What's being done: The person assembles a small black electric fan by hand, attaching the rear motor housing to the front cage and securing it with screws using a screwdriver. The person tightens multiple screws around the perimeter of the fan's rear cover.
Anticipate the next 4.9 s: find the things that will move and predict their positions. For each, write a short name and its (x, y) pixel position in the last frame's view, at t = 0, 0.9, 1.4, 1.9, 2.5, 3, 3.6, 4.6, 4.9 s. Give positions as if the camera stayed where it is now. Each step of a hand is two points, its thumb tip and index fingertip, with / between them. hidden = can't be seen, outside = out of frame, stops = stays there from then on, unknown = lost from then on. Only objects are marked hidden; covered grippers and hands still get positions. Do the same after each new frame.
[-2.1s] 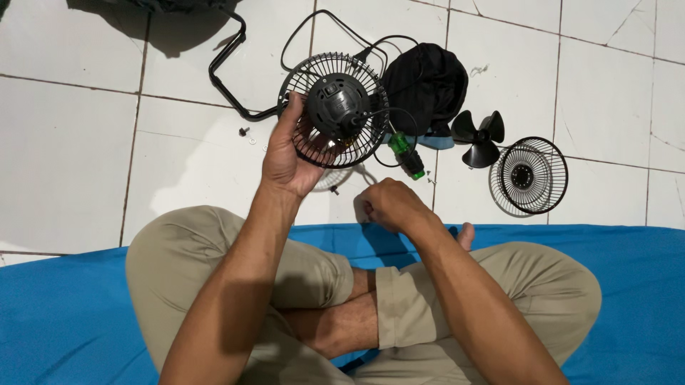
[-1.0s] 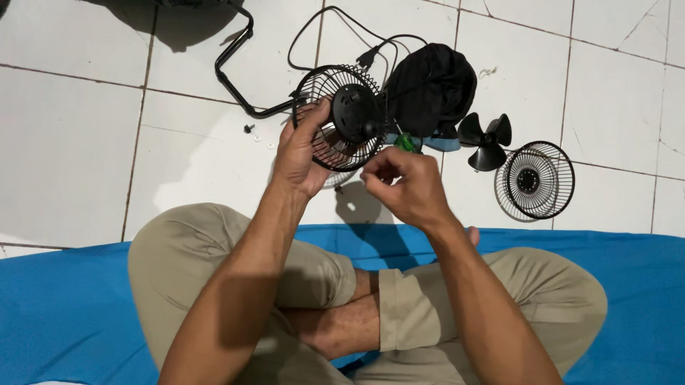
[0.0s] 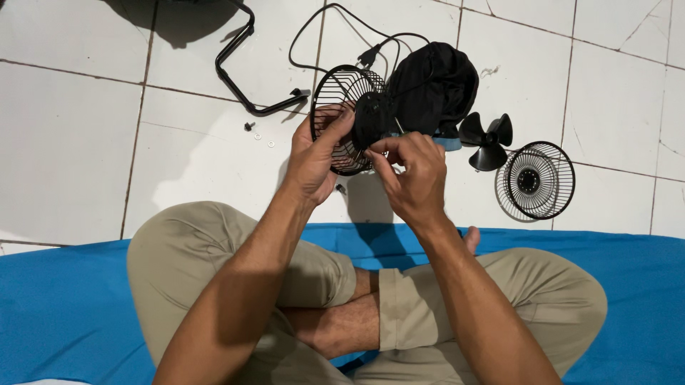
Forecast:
small silver screw: (366, 152) (366, 151) (372, 148) (375, 146) (367, 145) (366, 146) (366, 142) (359, 126) hidden
left hand: (346, 117)/(346, 110) (347, 117)/(347, 112) (346, 118)/(352, 109) (351, 119)/(354, 112) (342, 119)/(343, 109) (340, 118)/(342, 111) (352, 130)/(343, 112) (352, 128)/(344, 108) (332, 116)/(338, 110)
right hand: (368, 153)/(377, 152) (368, 153)/(379, 152) (373, 152)/(379, 148) (374, 149)/(381, 148) (370, 153)/(374, 148) (370, 155)/(372, 148) (371, 153)/(376, 143) (376, 152)/(373, 135) (462, 133)/(462, 120)

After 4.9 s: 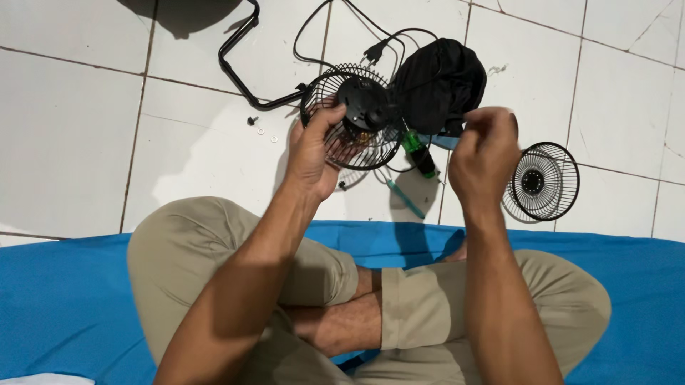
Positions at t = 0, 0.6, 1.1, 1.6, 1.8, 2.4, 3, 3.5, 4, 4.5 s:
black fan rear cage with motor housing and cord: (351, 115) (340, 115) (351, 135) (350, 139) stops
green and black screwdriver: (418, 154) (424, 144) (472, 101) (429, 110) (418, 113) (416, 113) (420, 112) (420, 113) (417, 123) (417, 119)
left hand: (339, 108)/(346, 102) (342, 104)/(334, 97) (354, 116)/(349, 114) (358, 121)/(351, 123) stops
right hand: (470, 129)/(471, 116) (418, 154)/(428, 139) (489, 107)/(501, 84) (438, 113)/(456, 84) (433, 114)/(451, 86) (432, 115)/(450, 87) (452, 112)/(454, 76) (455, 110)/(449, 82) (451, 110)/(437, 99) (454, 109)/(438, 107)

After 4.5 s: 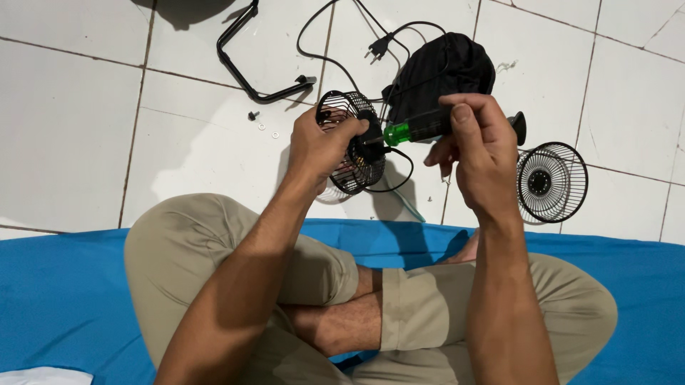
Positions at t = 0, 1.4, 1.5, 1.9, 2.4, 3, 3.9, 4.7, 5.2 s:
black fan rear cage with motor housing and cord: (352, 141) (364, 152) (363, 152) (353, 139) (351, 138) (356, 119) (353, 124) (355, 129) (357, 130)
green and black screwdriver: (420, 127) (427, 129) (425, 132) (425, 143) (423, 155) (417, 160) (412, 157) (414, 162) (413, 165)
left hand: (363, 124)/(357, 123) (371, 135)/(367, 133) (367, 137)/(364, 133) (364, 129)/(357, 123) (364, 134)/(358, 126) (373, 129)/(360, 111) (367, 125)/(355, 112) (366, 135)/(355, 116) (368, 137)/(358, 120)
right hand: (460, 109)/(444, 108) (441, 108)/(456, 94) (436, 110)/(455, 106) (420, 157)/(431, 124) (416, 165)/(432, 139) (427, 138)/(428, 170) (407, 158)/(412, 150) (422, 173)/(428, 157) (419, 161)/(430, 144)

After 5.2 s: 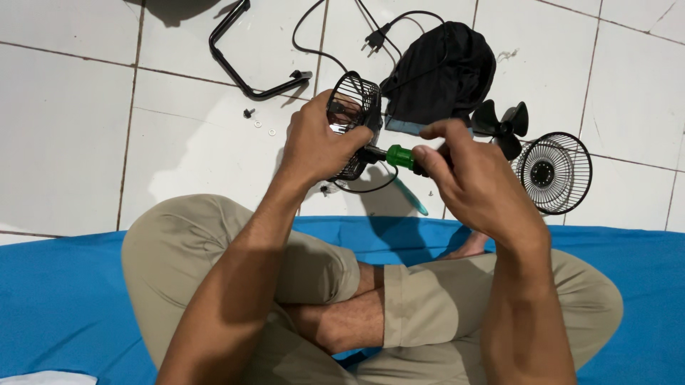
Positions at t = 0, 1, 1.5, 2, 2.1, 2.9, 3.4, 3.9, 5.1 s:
black fan rear cage with motor housing and cord: (354, 124) (351, 113) (356, 111) (377, 130) (376, 120) (387, 118) (390, 120) (365, 88) (367, 90)
green and black screwdriver: (412, 159) (406, 152) (434, 140) (455, 124) (455, 122) (454, 120) (452, 124) (439, 123) (421, 132)
left hand: (366, 131)/(355, 114) (359, 128)/(340, 94) (364, 140)/(353, 95) (369, 144)/(363, 102) (367, 132)/(361, 92) (388, 136)/(382, 109) (393, 145)/(386, 115) (374, 110)/(357, 95) (375, 117)/(361, 98)
right hand: (418, 156)/(429, 138) (410, 148)/(409, 143) (422, 156)/(423, 147) (419, 128)/(420, 100) (425, 116)/(423, 107) (429, 113)/(425, 98) (407, 125)/(422, 103) (424, 135)/(440, 102) (422, 136)/(419, 129)

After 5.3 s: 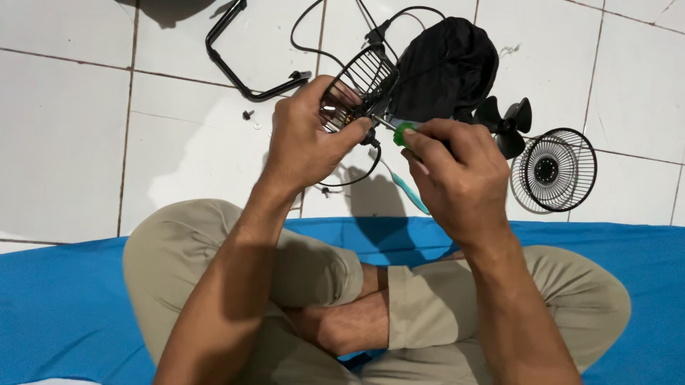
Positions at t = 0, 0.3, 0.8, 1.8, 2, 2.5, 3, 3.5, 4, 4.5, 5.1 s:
green and black screwdriver: (413, 137) (418, 148) (416, 156) (424, 154) (434, 139) (431, 135) (426, 144) (418, 136) (426, 144) (422, 148) (420, 151)
right hand: (409, 151)/(411, 135) (405, 155)/(416, 133) (415, 145)/(417, 141) (411, 164)/(408, 130) (413, 159)/(442, 101) (438, 137)/(433, 112) (414, 157)/(416, 111) (428, 146)/(414, 130) (420, 153)/(426, 132) (424, 165)/(423, 135) (420, 166)/(423, 135)

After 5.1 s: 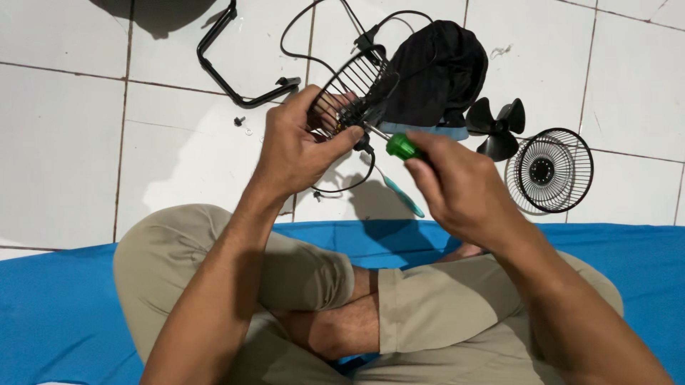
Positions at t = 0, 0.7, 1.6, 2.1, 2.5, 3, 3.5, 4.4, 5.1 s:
green and black screwdriver: (410, 151) (411, 161) (409, 158) (418, 159) (407, 152) (405, 155) (414, 169) stops
left hand: (359, 130)/(349, 100) (363, 129)/(353, 107) (361, 129)/(344, 115) (364, 134)/(348, 118) (360, 128)/(347, 108) (364, 133)/(349, 118) (367, 135)/(349, 125) stops
right hand: (410, 165)/(412, 135) (420, 153)/(401, 150) (397, 172)/(406, 141) (407, 180)/(419, 143) (407, 163)/(413, 135) (401, 171)/(404, 142) (421, 154)/(410, 149) (423, 152)/(411, 144) (419, 159)/(405, 147)

